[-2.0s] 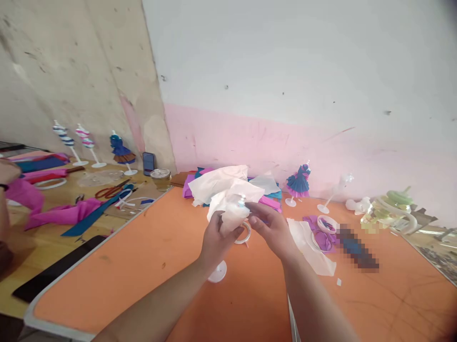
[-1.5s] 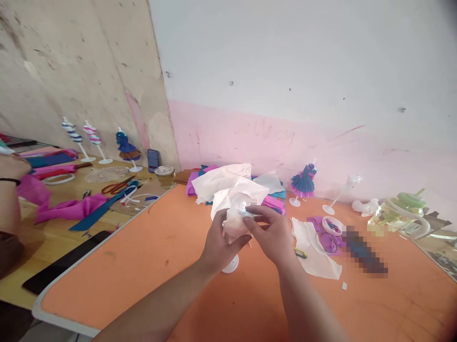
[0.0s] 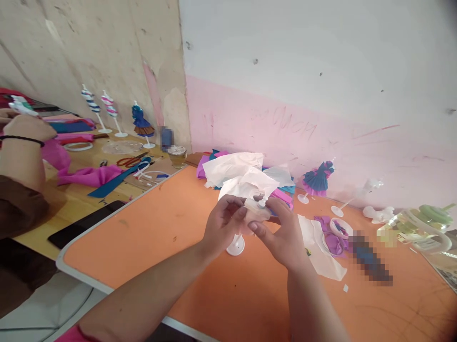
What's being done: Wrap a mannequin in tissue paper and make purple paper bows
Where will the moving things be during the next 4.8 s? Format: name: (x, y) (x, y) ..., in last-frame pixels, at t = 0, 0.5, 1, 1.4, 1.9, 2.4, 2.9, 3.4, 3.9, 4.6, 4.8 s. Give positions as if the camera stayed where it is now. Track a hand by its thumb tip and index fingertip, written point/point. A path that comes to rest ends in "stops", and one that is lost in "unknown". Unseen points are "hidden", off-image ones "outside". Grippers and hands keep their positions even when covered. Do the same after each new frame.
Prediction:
small white mannequin wrapped in tissue: (251, 215) (251, 222) (249, 230) (248, 230) (241, 229) (247, 229) (248, 228) (246, 233) (252, 241) (263, 233) (263, 233)
yellow thread snips: (308, 252) hidden hidden hidden hidden hidden hidden hidden hidden (297, 244) (294, 241)
left hand: (245, 208)/(243, 206) (249, 218)/(249, 212) (250, 219)/(262, 213) (254, 213)/(259, 212) (251, 216)/(256, 213) (255, 217)/(257, 216) (255, 219)/(252, 216) (253, 219)/(256, 218) (254, 247)/(253, 236) (256, 226)/(256, 228) (243, 219)/(248, 219)
right hand: (254, 218)/(256, 203) (262, 214)/(258, 202) (261, 214)/(256, 200) (264, 212)/(276, 182) (270, 219)/(277, 192) (272, 214)/(268, 209) (270, 218)/(266, 216) (263, 223)/(256, 219) (286, 229)/(281, 217) (303, 248)/(300, 246) (300, 249)/(295, 244)

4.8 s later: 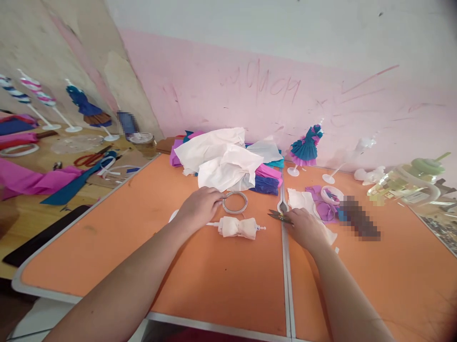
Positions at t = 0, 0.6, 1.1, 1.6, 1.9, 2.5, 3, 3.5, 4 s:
white tape roll: (234, 202) (234, 194) (257, 217) (257, 218) (260, 220) (266, 222) (258, 220) (254, 219) (258, 233)
yellow thread snips: (282, 218) (287, 212) (297, 234) (299, 242) (290, 252) (271, 265) (281, 267) (293, 229) (293, 238)
left hand: (224, 203)/(231, 202) (229, 202)/(232, 203) (251, 237)/(252, 238) (254, 241)/(254, 241) (258, 241)/(265, 233) (262, 238)/(272, 229) (257, 227)/(258, 230) (258, 237)/(261, 235) (258, 236)/(262, 232)
right hand: (290, 223)/(286, 218) (293, 216)/(291, 216) (281, 228)/(281, 223) (280, 233)/(284, 220) (278, 240)/(276, 238) (270, 244)/(259, 239) (269, 245)/(265, 243) (270, 230)/(273, 234) (275, 233)/(289, 207)

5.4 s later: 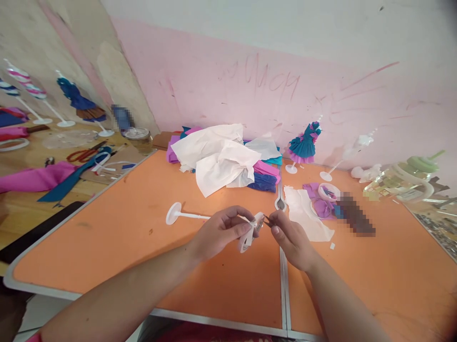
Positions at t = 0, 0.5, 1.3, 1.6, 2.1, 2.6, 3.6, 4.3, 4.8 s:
small white mannequin wrapped in tissue: (210, 218) (210, 218) (210, 218) (210, 218) (210, 218) (210, 218) (210, 218) (236, 224) (231, 231)
white tape roll: (250, 235) (254, 234) (224, 187) (220, 190) stops
yellow thread snips: (268, 221) (267, 224) (265, 225) (258, 229) (252, 234) (260, 233) (291, 223) stops
left hand: (251, 224)/(252, 221) (254, 230)/(257, 227) (228, 200)/(234, 194) (226, 195)/(228, 191) (248, 228)/(249, 232) (252, 225)/(256, 229) (254, 230)/(257, 225) (231, 230)/(238, 221) unknown
right hand: (272, 226)/(272, 227) (268, 230)/(265, 233) (267, 228)/(270, 228) (260, 232)/(266, 232) (253, 239)/(262, 239) (262, 237)/(269, 236) (253, 234)/(252, 235) (259, 228)/(253, 219) (247, 250)/(244, 233)

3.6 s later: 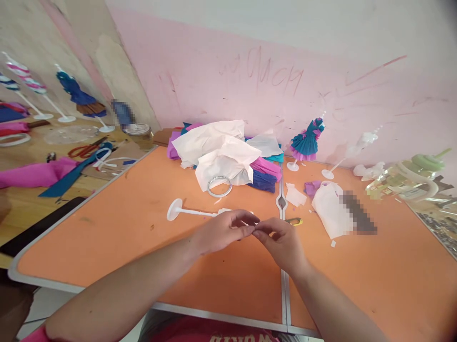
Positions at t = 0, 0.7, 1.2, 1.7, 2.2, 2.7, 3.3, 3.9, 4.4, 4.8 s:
small white mannequin wrapped in tissue: (221, 212) (238, 221) (234, 230) (232, 225) (232, 225) (235, 219) (247, 216) (243, 227) (242, 227) (243, 224)
left hand: (255, 228)/(258, 222) (232, 227)/(238, 218) unknown
right hand: (254, 231)/(253, 232) (260, 225)/(254, 216) (248, 247)/(244, 230) (254, 239)/(245, 235) (253, 233)/(246, 231) (256, 230)/(249, 222) (260, 227)/(251, 220) (257, 227)/(253, 224) (253, 228)/(251, 221) (254, 228)/(254, 225)

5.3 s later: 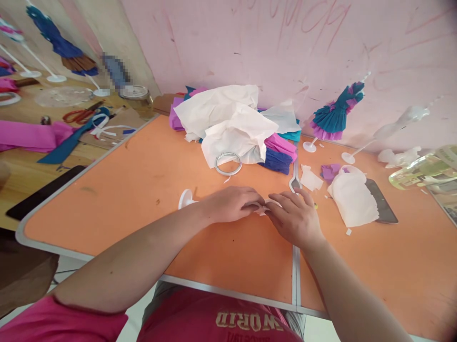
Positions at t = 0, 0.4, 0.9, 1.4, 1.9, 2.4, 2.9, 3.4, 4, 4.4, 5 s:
small white mannequin wrapped in tissue: (260, 209) (261, 210) (260, 208) (261, 213) (260, 216) (262, 215) (260, 214) (262, 217) stops
left hand: (260, 209)/(266, 209) (259, 211)/(262, 214) (260, 210)/(265, 208) (261, 215)/(262, 214) (259, 216)/(260, 216) (257, 215)/(260, 217) (262, 219)/(264, 212) (263, 220)/(264, 217) stops
right hand: (271, 210)/(269, 205) (269, 212)/(269, 206) (274, 210)/(269, 207) (271, 213)/(269, 210) (269, 215)/(269, 211) (267, 221)/(266, 210) (273, 216)/(269, 214) (273, 216)/(270, 214) (273, 216)/(270, 212) (272, 218)/(271, 219) (272, 220)/(270, 219)

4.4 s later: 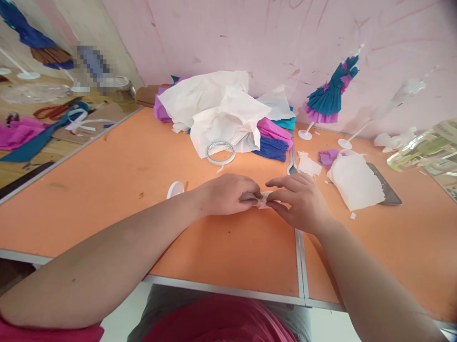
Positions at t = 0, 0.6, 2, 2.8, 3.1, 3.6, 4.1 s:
small white mannequin wrapped in tissue: (261, 200) (260, 202) (259, 201) (248, 194) (259, 130) (273, 155) (251, 160)
yellow thread snips: (311, 191) (311, 191) (311, 191) (297, 198) (305, 200) (307, 195) (307, 195)
left hand: (259, 202)/(261, 202) (260, 204)/(260, 203) (257, 202)/(262, 200) (235, 199)/(230, 187) (249, 152)/(249, 168) (265, 172)/(272, 176) (242, 152)/(232, 144)
right hand: (272, 201)/(270, 203) (272, 203)/(269, 202) (270, 200)/(269, 188) (313, 189)/(302, 183) (316, 171)/(315, 160) (253, 216)/(246, 214) (253, 214)/(246, 217)

